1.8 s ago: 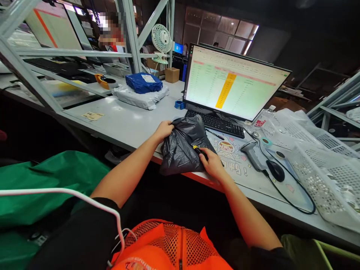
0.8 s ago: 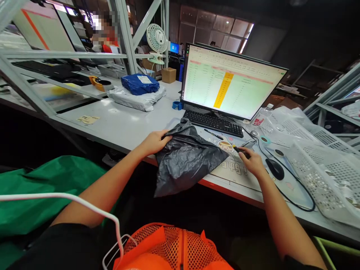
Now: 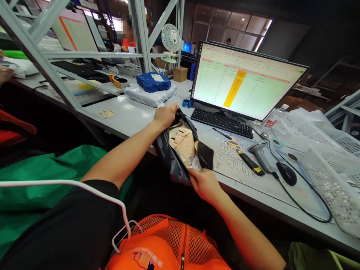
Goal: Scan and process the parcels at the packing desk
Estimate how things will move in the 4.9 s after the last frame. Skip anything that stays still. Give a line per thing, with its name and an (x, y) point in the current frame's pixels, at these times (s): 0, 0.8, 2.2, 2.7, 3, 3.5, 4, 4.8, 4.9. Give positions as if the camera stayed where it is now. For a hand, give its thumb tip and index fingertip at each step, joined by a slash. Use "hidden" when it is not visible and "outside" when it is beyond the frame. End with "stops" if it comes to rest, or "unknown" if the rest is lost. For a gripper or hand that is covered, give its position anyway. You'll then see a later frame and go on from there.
black plastic mailer bag: (179, 151) (194, 157) hidden hidden hidden hidden hidden hidden hidden
cream and white 'beauty' pouch: (183, 145) (193, 148) (159, 130) (174, 134) (181, 136) (193, 139) (195, 149) (193, 152) (194, 153)
left hand: (178, 111)/(176, 111) (177, 142)/(180, 138) (150, 134)/(153, 126) unknown
right hand: (191, 172)/(188, 168) (214, 167)/(213, 169) unknown

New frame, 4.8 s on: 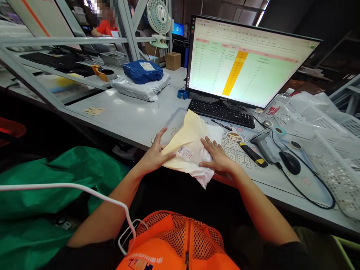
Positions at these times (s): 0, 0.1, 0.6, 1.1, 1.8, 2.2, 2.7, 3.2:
cream and white 'beauty' pouch: (191, 148) (193, 150) (216, 155) (214, 156) (208, 157) (196, 144) (194, 138) (194, 136)
grey barcode scanner: (264, 147) (264, 147) (263, 140) (261, 162) (255, 144) (262, 140) (266, 147) (266, 147)
left hand: (179, 152)/(169, 132) (179, 159)/(180, 138) (202, 179)/(203, 155) (202, 179)/(208, 163) (186, 159)/(189, 146) (186, 163)/(191, 140) (186, 153)/(191, 139) (183, 151)/(190, 140)
right hand: (198, 166)/(199, 141) (205, 160)/(205, 139) (256, 147)/(267, 142) (263, 177)/(262, 170) (253, 152)/(255, 151) (259, 146)/(264, 140) (236, 118)/(238, 116) (229, 116)/(231, 114)

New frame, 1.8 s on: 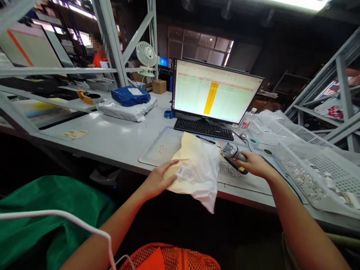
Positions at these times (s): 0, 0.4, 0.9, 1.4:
cream and white 'beauty' pouch: (196, 170) (184, 159) (182, 154) (181, 152)
grey barcode scanner: (234, 154) (241, 150) (245, 156) (245, 156)
left hand: (175, 174)/(177, 161) (175, 179)/(179, 155) (175, 169)/(179, 154) (171, 167)/(178, 155)
right hand: (234, 161)/(235, 160) (239, 156)/(243, 150) (217, 133)/(219, 131) (211, 132)/(213, 130)

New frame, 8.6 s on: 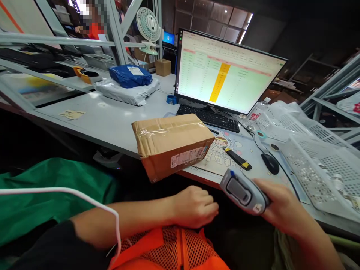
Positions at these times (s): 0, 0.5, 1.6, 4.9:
black and yellow utility knife: (238, 159) (238, 159) hidden (220, 170)
grey barcode scanner: (245, 192) hidden (252, 152) (252, 152)
brown cardboard box: (173, 146) (173, 141) (166, 136) (171, 129)
left hand: (214, 205)/(211, 204) (163, 145)/(149, 125) (147, 133)/(144, 124) (201, 196)/(213, 182)

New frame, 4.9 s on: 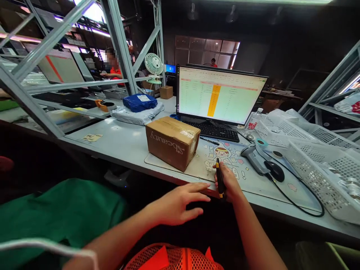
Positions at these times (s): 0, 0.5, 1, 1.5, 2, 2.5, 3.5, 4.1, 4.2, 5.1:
black and yellow utility knife: (220, 178) (207, 158) (211, 151) (215, 143) (191, 137) (166, 131) (234, 173) stops
brown cardboard box: (172, 143) (172, 144) (172, 145) (170, 144) (166, 149) (166, 147) (174, 145) (167, 144) (167, 145) (167, 149)
left hand: (201, 203)/(211, 188) (171, 126)/(165, 121) (171, 126)/(165, 120) (173, 144)/(170, 137) (175, 143)/(169, 139) (176, 143)/(170, 139) (174, 136)/(174, 135) (169, 113)/(165, 115) (168, 115)/(164, 118) unknown
right hand: (218, 161)/(214, 168) (198, 147)/(200, 143) unknown

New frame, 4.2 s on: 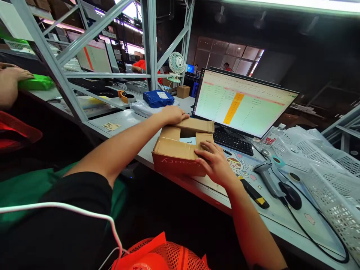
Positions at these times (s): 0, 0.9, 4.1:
brown cardboard box: (183, 148) (185, 152) (218, 255)
right hand: (195, 159)/(193, 152) (203, 149)/(202, 146) outside/(267, 223)

